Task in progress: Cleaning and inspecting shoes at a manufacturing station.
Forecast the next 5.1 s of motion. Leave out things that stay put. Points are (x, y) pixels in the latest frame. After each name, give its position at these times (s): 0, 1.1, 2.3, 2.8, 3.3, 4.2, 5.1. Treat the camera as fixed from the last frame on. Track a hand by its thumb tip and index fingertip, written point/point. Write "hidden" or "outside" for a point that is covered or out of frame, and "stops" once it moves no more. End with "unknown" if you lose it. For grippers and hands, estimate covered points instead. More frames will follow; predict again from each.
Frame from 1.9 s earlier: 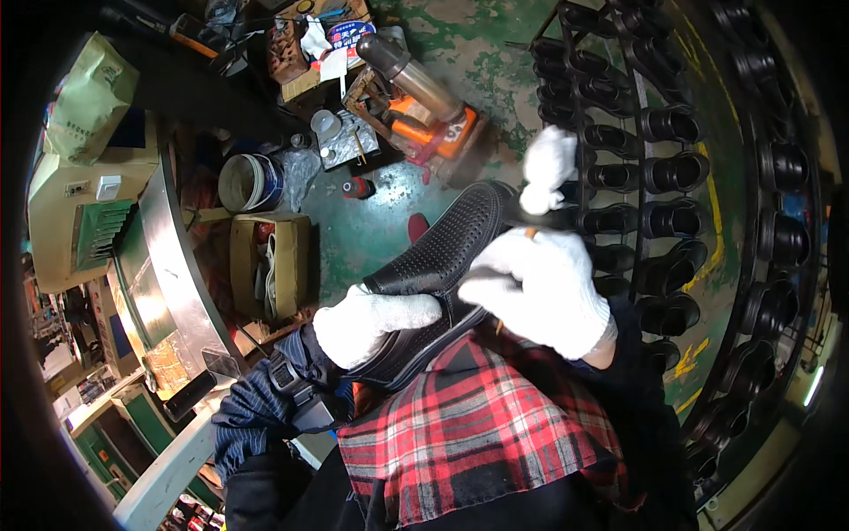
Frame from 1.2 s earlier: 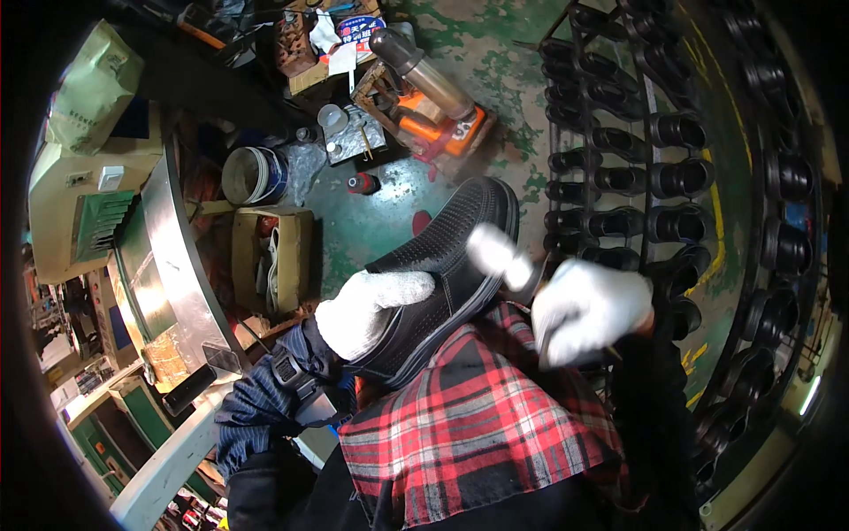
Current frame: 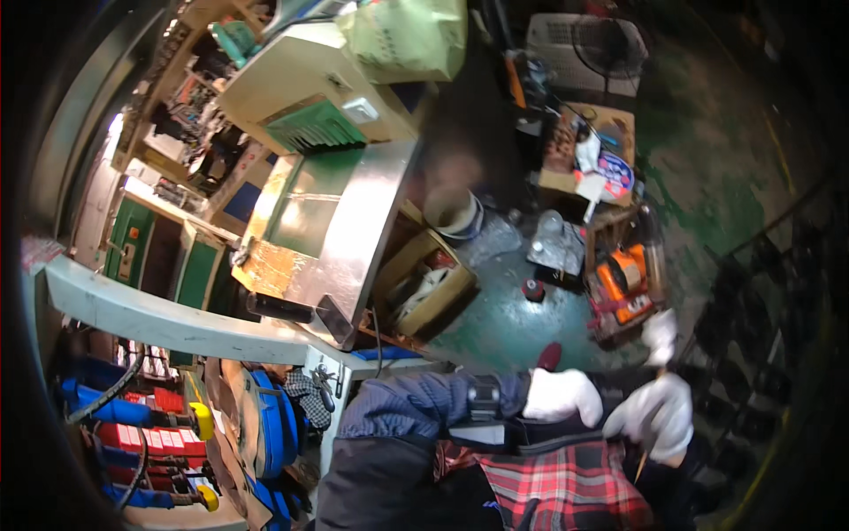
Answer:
black perforated slip-on shoe: (584, 405) (611, 406) (666, 331) (756, 264) (765, 259) (765, 274) (765, 274)
black perforated slip-on shoe: hidden hidden hidden (769, 283) (769, 283) (714, 292) (671, 354)
wooden stick with white cloth tip: (659, 365) (707, 345) (706, 365) (747, 298) (767, 276) (670, 384) (712, 370)
left hand: (585, 422)/(590, 426) (524, 375)/(538, 380) (628, 336)/(639, 326) (671, 332)/(664, 358) (652, 329)/(644, 350) (641, 326)/(645, 349) (582, 364)/(582, 365)
right hand: (661, 413)/(642, 423) (723, 370)/(702, 381) (676, 384)/(670, 379) (728, 297)/(729, 299) (755, 270)/(756, 276) (661, 365)/(667, 357) (705, 381)/(705, 367)

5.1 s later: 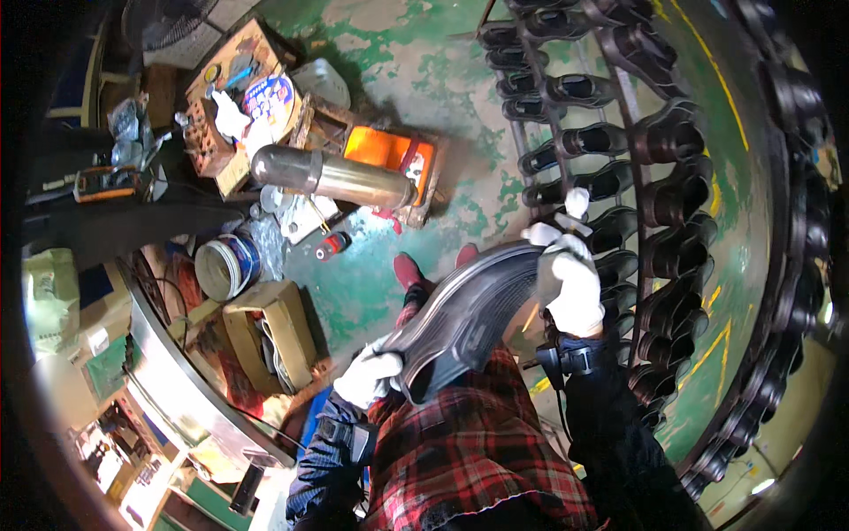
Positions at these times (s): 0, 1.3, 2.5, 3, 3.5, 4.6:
black perforated slip-on shoe: (464, 316) (423, 239) (432, 331) (424, 402) (384, 376) (330, 487)
wooden stick with white cloth tip: (562, 239) (472, 190) (516, 228) (544, 245) (499, 233) (481, 361)
small grey-brown cleaning pad: (547, 279) (473, 201) (531, 246) (560, 290) (500, 257) (403, 392)
left hand: (396, 360)/(408, 337) (391, 304)/(421, 295) (345, 376)/(413, 362) (347, 458)/(350, 408) (280, 427)/(328, 442) (321, 499)/(325, 403)
right hand: (561, 266)/(548, 241) (470, 183)/(462, 182) (542, 220)/(513, 203) (580, 265)/(550, 250) (495, 222)/(463, 205) (389, 383)/(376, 346)

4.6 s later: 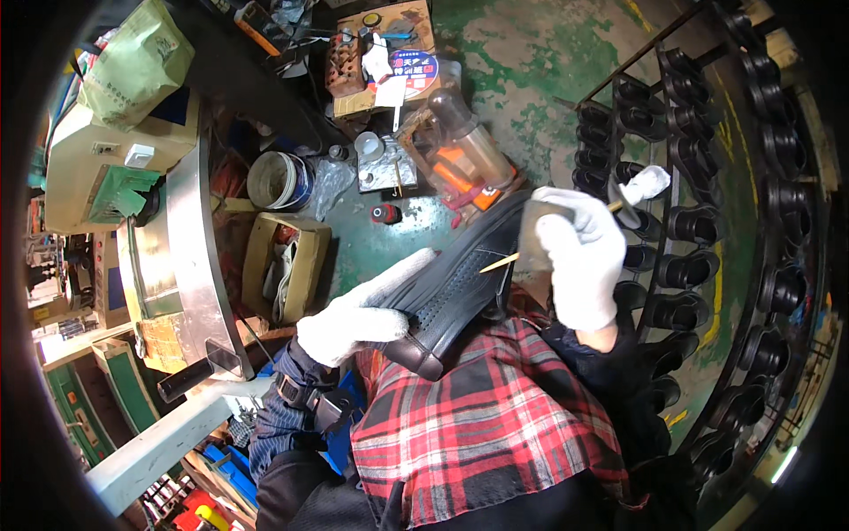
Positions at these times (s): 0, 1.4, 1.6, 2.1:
black perforated slip-on shoe: (458, 285) (423, 316) (421, 312) (436, 291)
wooden stick with white cloth tip: (604, 212) (452, 257) (468, 238) (611, 187)
small grey-brown cleaning pad: (541, 235) hidden hidden (594, 206)
left hand: (401, 325)/(428, 261) (395, 324)/(417, 292) (390, 329)/(414, 294) (372, 348)/(403, 293)
right hand: (541, 221)/(542, 198) (441, 325)/(453, 316) (455, 293)/(467, 285) (595, 182)/(588, 187)

